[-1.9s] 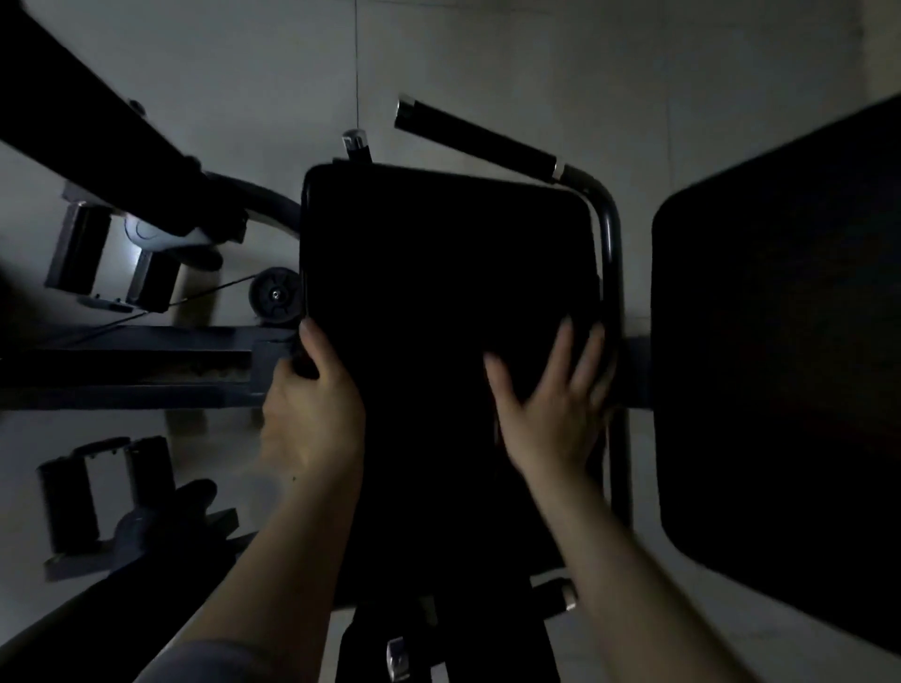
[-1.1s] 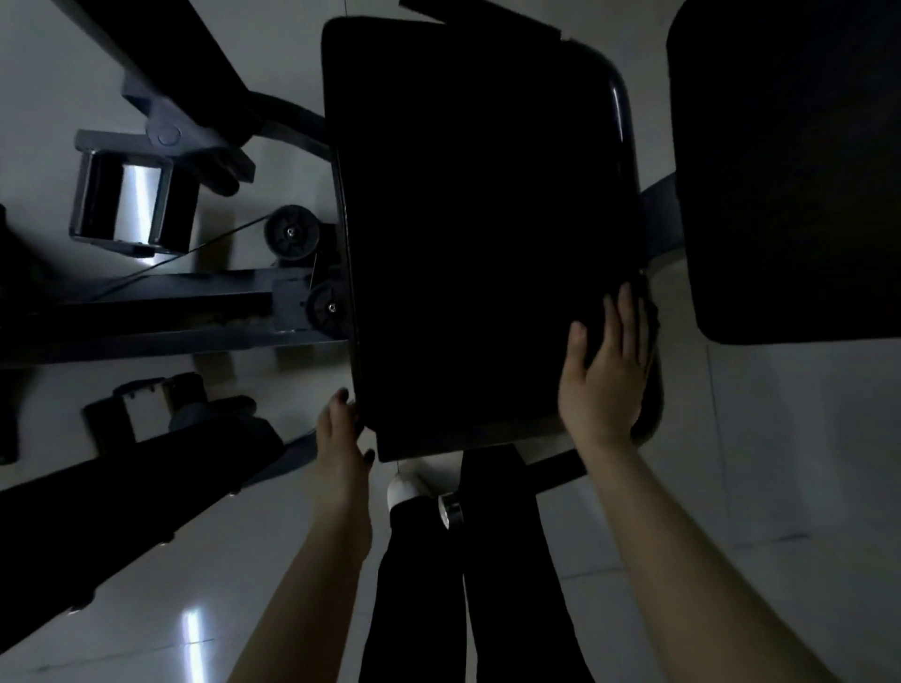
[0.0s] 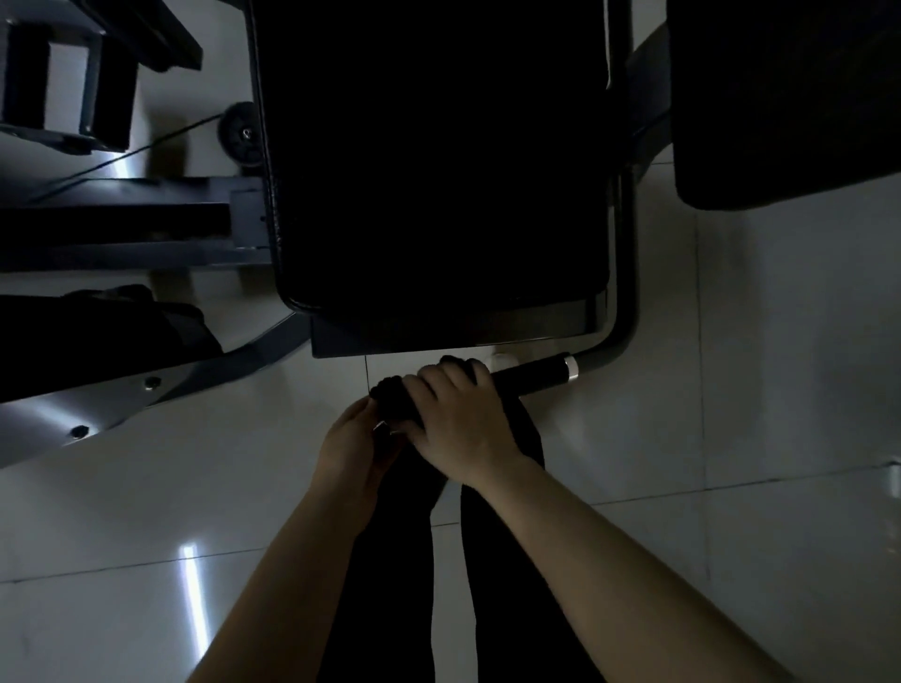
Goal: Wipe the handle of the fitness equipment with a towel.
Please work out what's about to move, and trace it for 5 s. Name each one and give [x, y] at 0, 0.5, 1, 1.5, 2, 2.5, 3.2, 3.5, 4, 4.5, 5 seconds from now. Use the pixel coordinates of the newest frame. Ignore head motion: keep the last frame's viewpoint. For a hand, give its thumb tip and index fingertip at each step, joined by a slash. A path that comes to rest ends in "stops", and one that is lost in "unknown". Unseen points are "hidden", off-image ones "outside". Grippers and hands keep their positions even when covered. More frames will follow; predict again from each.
black towel: [429, 394] [517, 366] [559, 359] [461, 394] [616, 334] [629, 253] [588, 372] [574, 256] outside outside outside
left hand: [382, 404]/[400, 389] [396, 406]/[400, 397] [401, 412]/[403, 402] [400, 405]/[395, 386] [529, 281]/[523, 219] [537, 276]/[529, 200] [409, 276]/[382, 176] [354, 126]/[335, 83] outside outside outside
right hand: [398, 413]/[413, 385] [512, 384]/[519, 364] [568, 391]/[570, 370] [468, 442]/[456, 402] [580, 357]/[588, 335] [618, 285]/[621, 264] [594, 342]/[598, 343] [590, 165]/[573, 169] outside outside outside

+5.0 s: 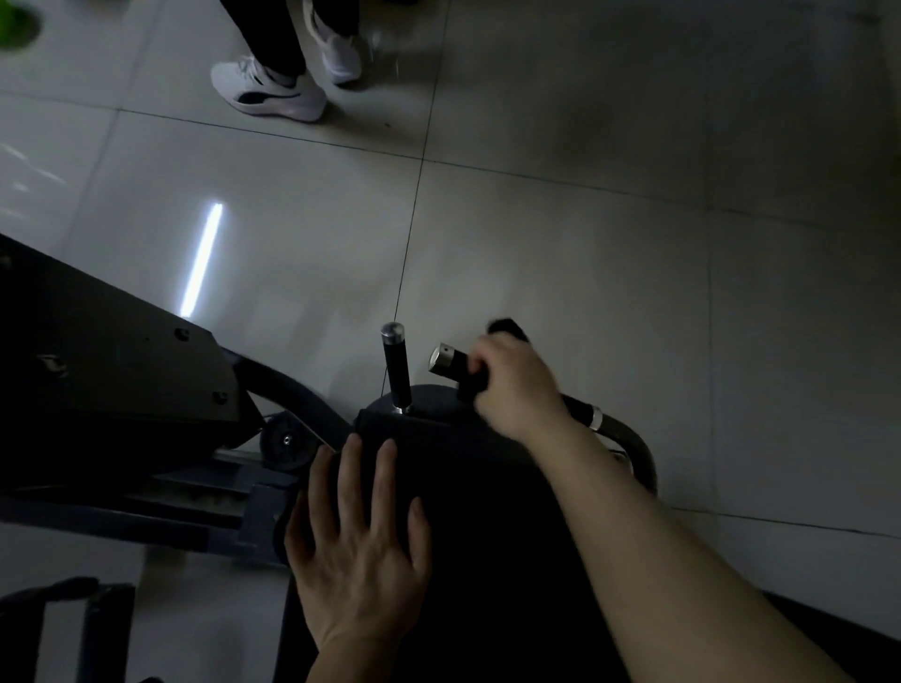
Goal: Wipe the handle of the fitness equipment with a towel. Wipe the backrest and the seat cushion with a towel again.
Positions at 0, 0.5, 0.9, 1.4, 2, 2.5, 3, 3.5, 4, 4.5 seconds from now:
black towel: [490, 359] [629, 421] [466, 344] [435, 348] [692, 493] [649, 462] [655, 519] [662, 585] [734, 498] [809, 625]
left hand: [413, 505]/[382, 448] [412, 505]/[381, 445] [412, 506]/[380, 449] [411, 504]/[379, 449] [413, 504]/[381, 448] [411, 505]/[377, 448] [411, 504]/[375, 445] [414, 504]/[377, 447] [416, 502]/[380, 446] [427, 577]/[395, 486]
right hand: [484, 389]/[476, 372] [586, 394]/[590, 405] [442, 330]/[449, 333] [447, 401]/[441, 403] [672, 464]/[661, 460] [630, 472]/[658, 466] [621, 459]/[631, 459] [631, 543]/[624, 525] [686, 520]/[683, 514] [826, 641]/[801, 580]

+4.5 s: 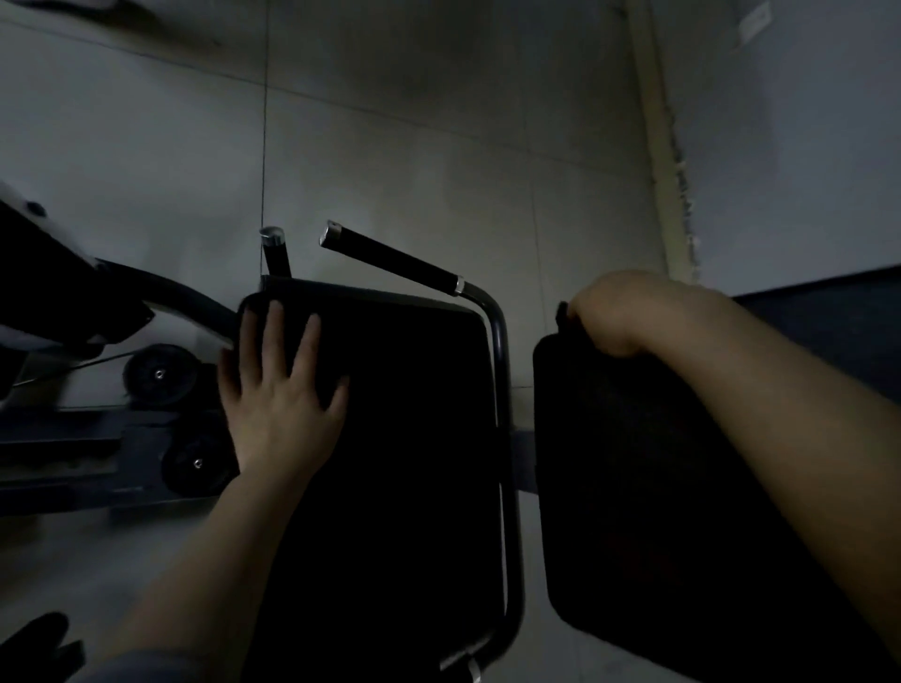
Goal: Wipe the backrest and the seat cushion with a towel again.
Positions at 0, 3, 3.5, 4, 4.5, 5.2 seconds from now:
black towel: [584, 338] [517, 572] [709, 679] outside outside outside
left hand: [350, 375]/[312, 312] [474, 589]/[461, 524] [757, 672]/[749, 577] outside outside outside
right hand: [590, 335]/[581, 321] [582, 659]/[548, 609] unknown

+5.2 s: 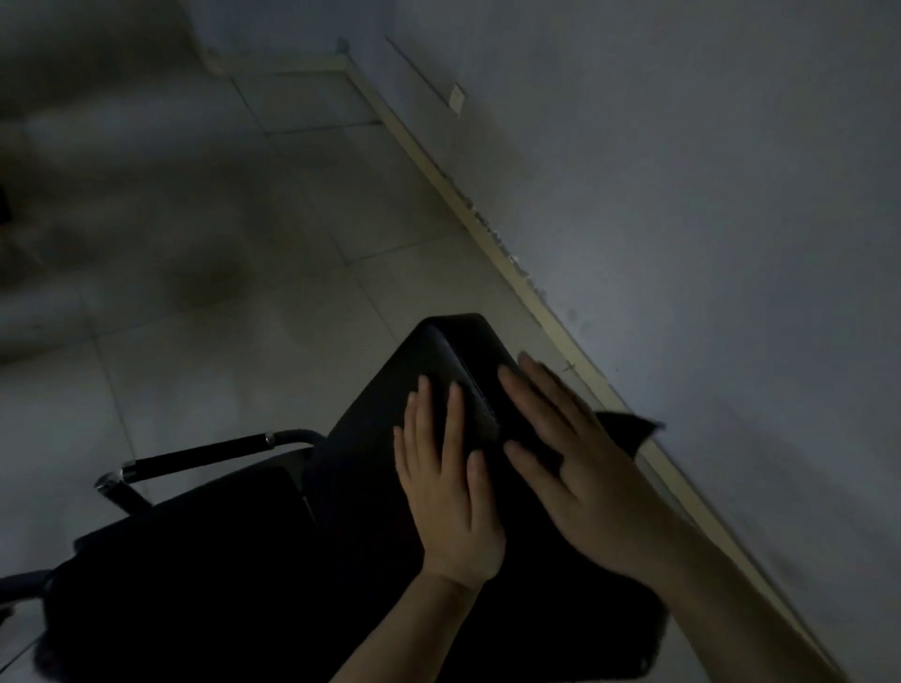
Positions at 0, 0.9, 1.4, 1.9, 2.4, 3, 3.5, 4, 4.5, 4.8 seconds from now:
black towel: [584, 444] [416, 348] [320, 442] [392, 680] [322, 461] [348, 398] [487, 631] [415, 508] [412, 370] [518, 606]
left hand: [471, 443]/[456, 379] [281, 535]/[218, 501] [273, 602]/[198, 536] outside/[211, 657] outside/[210, 664] [327, 665]/[323, 611] [380, 583]/[386, 565] [330, 588]/[365, 563] [389, 548]/[409, 564] [384, 542]/[409, 550]
right hand: [505, 446]/[496, 361] [375, 389]/[387, 388] [288, 473]/[298, 479] outside [341, 526]/[306, 491] [372, 467]/[321, 416] outside [400, 564]/[356, 509] [399, 443]/[367, 383] outside/[517, 642]

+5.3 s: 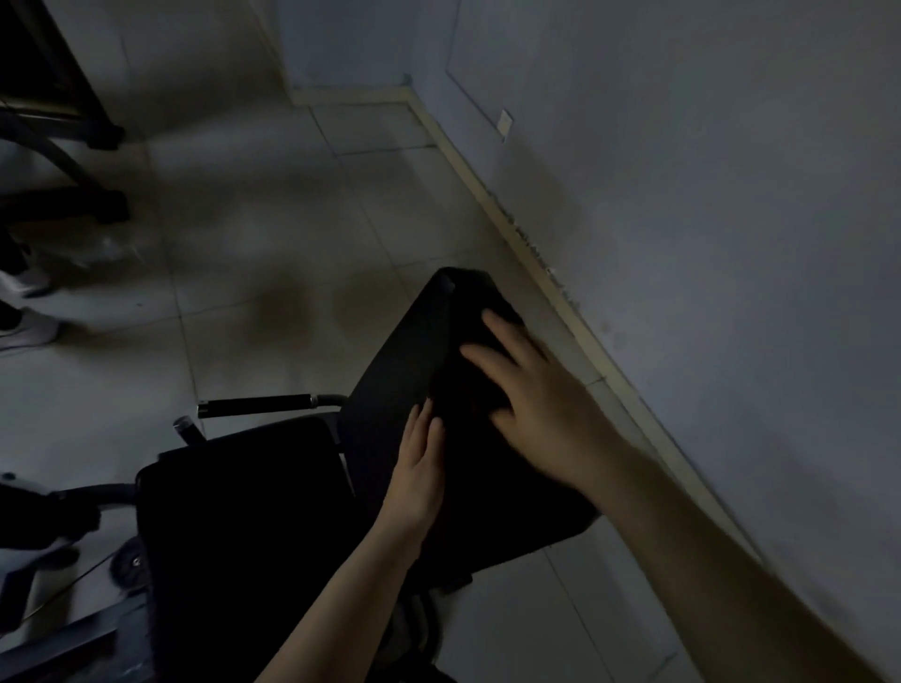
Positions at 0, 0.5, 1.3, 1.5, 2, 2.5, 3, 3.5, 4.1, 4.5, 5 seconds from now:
black towel: [486, 359] [469, 324] [568, 420] [606, 500] [434, 287] [425, 405] [415, 501] [366, 440] [350, 404] [347, 536] [261, 431]
left hand: [440, 417]/[430, 390] [450, 405]/[432, 384] [495, 417]/[434, 384] [489, 418]/[433, 384] [415, 463]/[400, 446] [376, 514]/[380, 509] [336, 539]/[365, 541] [273, 609]/[221, 539] [271, 611]/[223, 536] [267, 592]/[208, 544] [227, 590]/[135, 566]
right hand: [493, 397]/[463, 335] [458, 305]/[462, 269] [557, 383]/[558, 364] [598, 490]/[605, 447] [424, 321]/[406, 282] [413, 418]/[373, 396] [403, 571]/[374, 512] [370, 473]/[338, 443] [346, 446]/[324, 413] [331, 566]/[331, 562] [243, 455]/[260, 433]

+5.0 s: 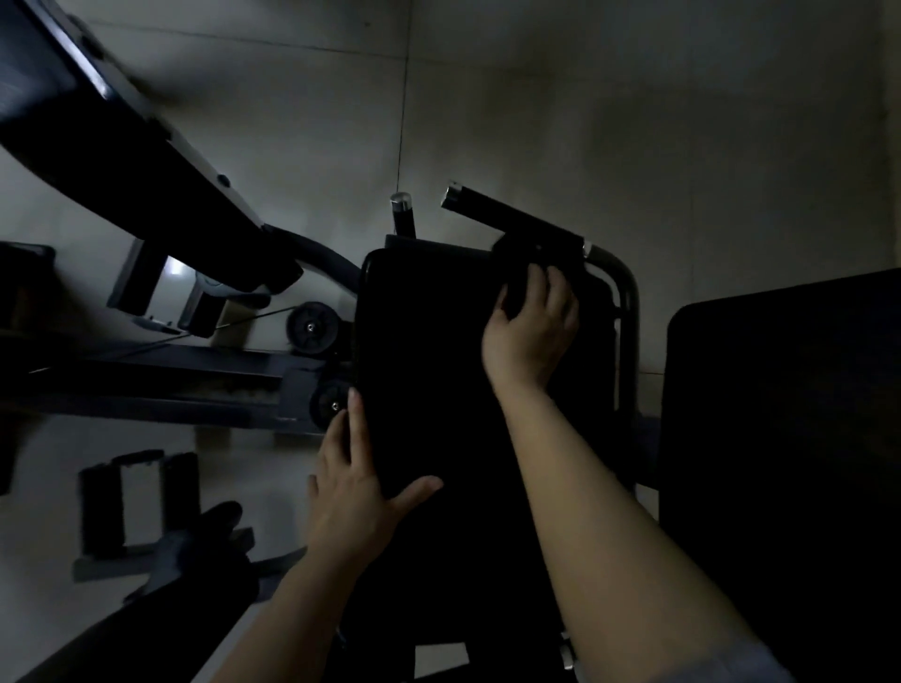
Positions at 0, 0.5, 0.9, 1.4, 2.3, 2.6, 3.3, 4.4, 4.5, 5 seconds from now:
black towel: [535, 270] [577, 359] [409, 420] [516, 457] [343, 532] [607, 531] [589, 611] hidden hidden hidden
left hand: [444, 481]/[347, 388] [442, 494]/[352, 383] [333, 493]/[372, 477] [320, 499]/[365, 470] [301, 537]/[355, 534] [318, 560]/[367, 557] [315, 649]/[351, 602] unknown
right hand: [502, 296]/[527, 271] [535, 374]/[567, 316] [356, 470]/[376, 383] [471, 455]/[520, 410] [327, 584]/[333, 503] [555, 535]/[604, 502] [545, 617]/[587, 573] unknown

